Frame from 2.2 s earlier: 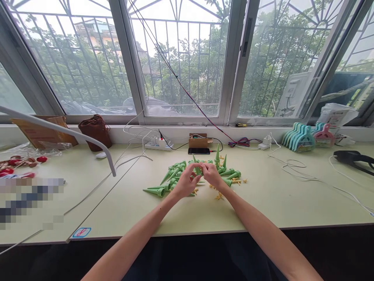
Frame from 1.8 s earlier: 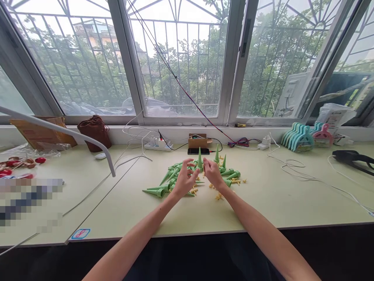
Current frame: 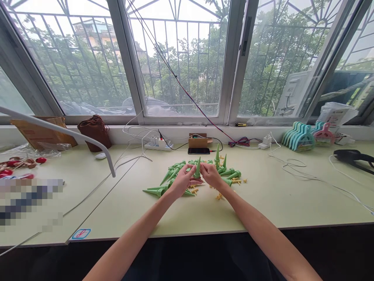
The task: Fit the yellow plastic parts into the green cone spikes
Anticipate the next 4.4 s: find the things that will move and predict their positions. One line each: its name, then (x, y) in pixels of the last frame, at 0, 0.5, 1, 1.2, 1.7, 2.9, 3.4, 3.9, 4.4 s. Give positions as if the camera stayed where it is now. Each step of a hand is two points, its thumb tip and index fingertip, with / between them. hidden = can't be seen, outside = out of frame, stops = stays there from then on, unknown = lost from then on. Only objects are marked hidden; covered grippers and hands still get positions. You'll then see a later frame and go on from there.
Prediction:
green cone spike: (198, 169) (199, 171) (200, 174) (200, 175) (200, 176) (197, 175) (193, 168) stops
left hand: (199, 166)/(196, 168) (198, 167)/(196, 169) (199, 169)/(195, 168) (199, 169)/(195, 167) (199, 170)/(198, 165) (198, 170)/(195, 163) (192, 163)/(195, 170) (191, 162)/(197, 174) (195, 165)/(194, 170)

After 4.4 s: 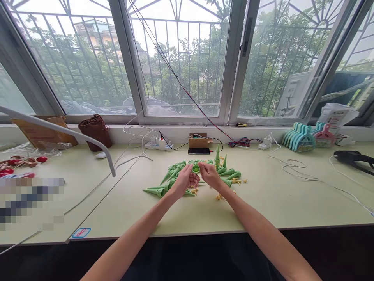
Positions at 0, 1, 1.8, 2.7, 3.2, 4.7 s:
left hand: (195, 165)/(194, 170) (200, 170)/(196, 166) (200, 176)/(199, 164) (196, 169)/(193, 161) (196, 165)/(196, 166) (203, 175)/(197, 164)

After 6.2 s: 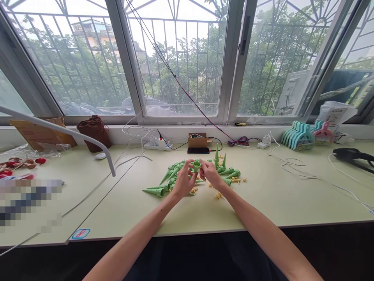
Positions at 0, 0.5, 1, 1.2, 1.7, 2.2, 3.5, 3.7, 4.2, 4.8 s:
green cone spike: (197, 165) (194, 167) (193, 170) (195, 171) (197, 173) (198, 173) (196, 167) (196, 162) (194, 168) (194, 171)
left hand: (197, 173)/(195, 163) (193, 163)/(194, 166) (192, 163)/(194, 167) (194, 164)/(194, 167) (197, 166)/(194, 165) (199, 170)/(195, 165) (199, 173)/(197, 162) (198, 169)/(194, 160) (194, 163)/(194, 169) (194, 164)/(193, 170)

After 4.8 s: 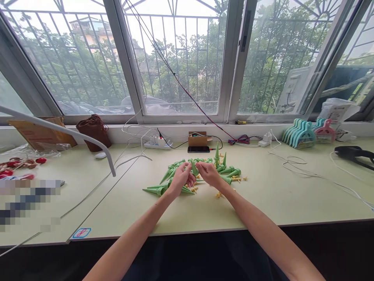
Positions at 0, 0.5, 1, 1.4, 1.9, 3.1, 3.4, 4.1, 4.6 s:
left hand: (194, 163)/(193, 169) (197, 164)/(194, 166) (201, 172)/(195, 165) (199, 173)/(197, 165) (199, 169)/(195, 162) (195, 165)/(193, 163) (197, 167)/(193, 162) (199, 172)/(194, 160) (198, 175)/(200, 163)
right hand: (197, 164)/(204, 172) (198, 162)/(203, 172) (199, 160)/(204, 173) (199, 160)/(206, 172) (201, 157)/(204, 170) (197, 163)/(200, 173) stops

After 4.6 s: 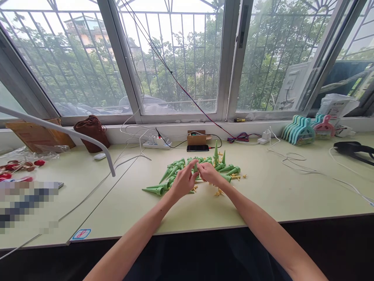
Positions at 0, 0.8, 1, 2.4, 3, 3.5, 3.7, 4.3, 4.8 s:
left hand: (197, 174)/(200, 162) (199, 173)/(197, 160) (200, 172)/(196, 160) (198, 168)/(192, 160) (198, 171)/(194, 160) (198, 172)/(196, 161) (200, 171)/(195, 161) stops

